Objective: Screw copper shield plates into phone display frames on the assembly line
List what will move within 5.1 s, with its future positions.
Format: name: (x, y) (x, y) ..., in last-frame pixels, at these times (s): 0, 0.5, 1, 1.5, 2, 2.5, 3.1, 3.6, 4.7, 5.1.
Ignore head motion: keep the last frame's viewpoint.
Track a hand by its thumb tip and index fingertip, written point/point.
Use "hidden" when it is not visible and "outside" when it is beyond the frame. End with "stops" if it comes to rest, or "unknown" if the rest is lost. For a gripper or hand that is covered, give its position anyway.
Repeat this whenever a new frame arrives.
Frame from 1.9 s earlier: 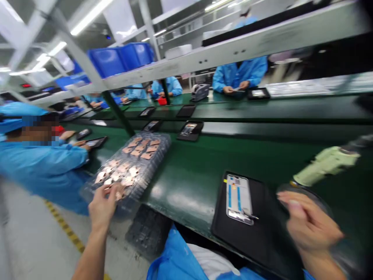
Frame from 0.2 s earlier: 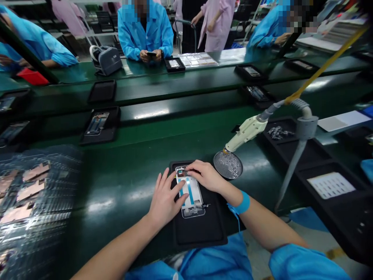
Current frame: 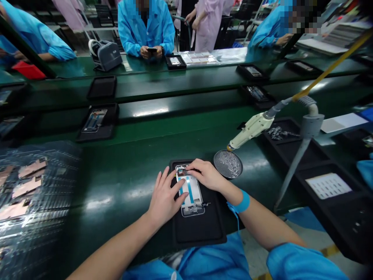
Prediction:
pale green electric screwdriver: (252, 129) (252, 129) (252, 129) (252, 129) (252, 129) (249, 139) (249, 138) (247, 139) (197, 157) (195, 159)
copper shield plate: (185, 170) (184, 172) (184, 171) (182, 172) (192, 173) stops
left hand: (185, 192)/(185, 181) (185, 192)/(183, 174) (187, 190)/(185, 173) (186, 191)/(185, 174) (184, 184)/(182, 168) (192, 180)/(189, 165) (179, 175)/(183, 165) (188, 178)/(187, 166) (194, 187)/(196, 178) (194, 187)/(195, 179)
right hand: (188, 170)/(185, 171) (189, 172)/(183, 170) (190, 188)/(183, 173) (187, 181)/(180, 171) (210, 171)/(213, 154) (228, 136)/(232, 132) (230, 136)/(236, 132) (229, 136)/(234, 133) (190, 158)/(193, 150) (189, 160)/(191, 151)

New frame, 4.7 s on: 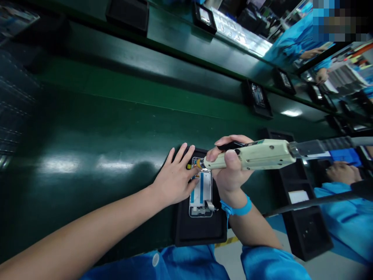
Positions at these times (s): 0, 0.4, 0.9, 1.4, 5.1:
pale green electric screwdriver: (259, 155) (257, 157) (255, 160) (261, 163) (305, 140)

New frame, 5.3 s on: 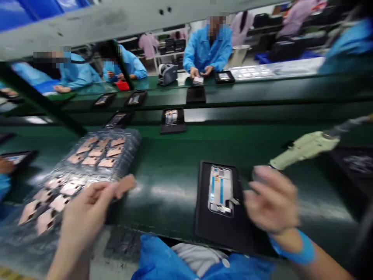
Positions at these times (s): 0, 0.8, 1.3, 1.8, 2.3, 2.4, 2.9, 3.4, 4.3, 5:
copper shield plate: (124, 185) (232, 158) (223, 177) (220, 182) (222, 183) (221, 183) (222, 185) (222, 185) (232, 182) (232, 182)
left hand: (119, 183)/(119, 189) (218, 170)/(217, 168) (216, 180)/(217, 177) (215, 199)/(220, 193) (216, 200)/(221, 184) (217, 200)/(221, 184) (217, 200)/(221, 186) (218, 201)/(221, 185) (225, 188)/(227, 176) unknown

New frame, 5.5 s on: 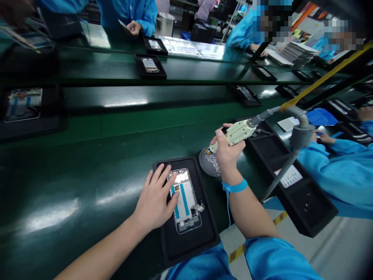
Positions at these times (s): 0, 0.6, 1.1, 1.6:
pale green electric screwdriver: (237, 133) (209, 158) (202, 161) (200, 163)
left hand: (177, 191)/(177, 173) (180, 194)/(183, 180) stops
right hand: (219, 130)/(224, 126) (183, 160)/(187, 150) (176, 165)/(180, 154) (175, 167)/(180, 156)

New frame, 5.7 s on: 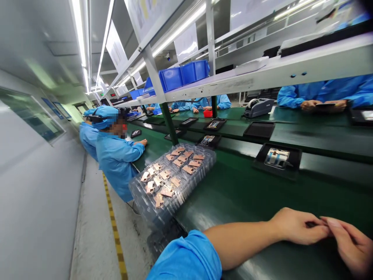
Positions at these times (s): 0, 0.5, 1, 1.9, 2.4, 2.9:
left hand: (331, 238)/(328, 230) (340, 240)/(338, 238) (335, 224)/(338, 230) (333, 221)/(327, 223) (357, 225)/(334, 225) (344, 224)/(335, 226)

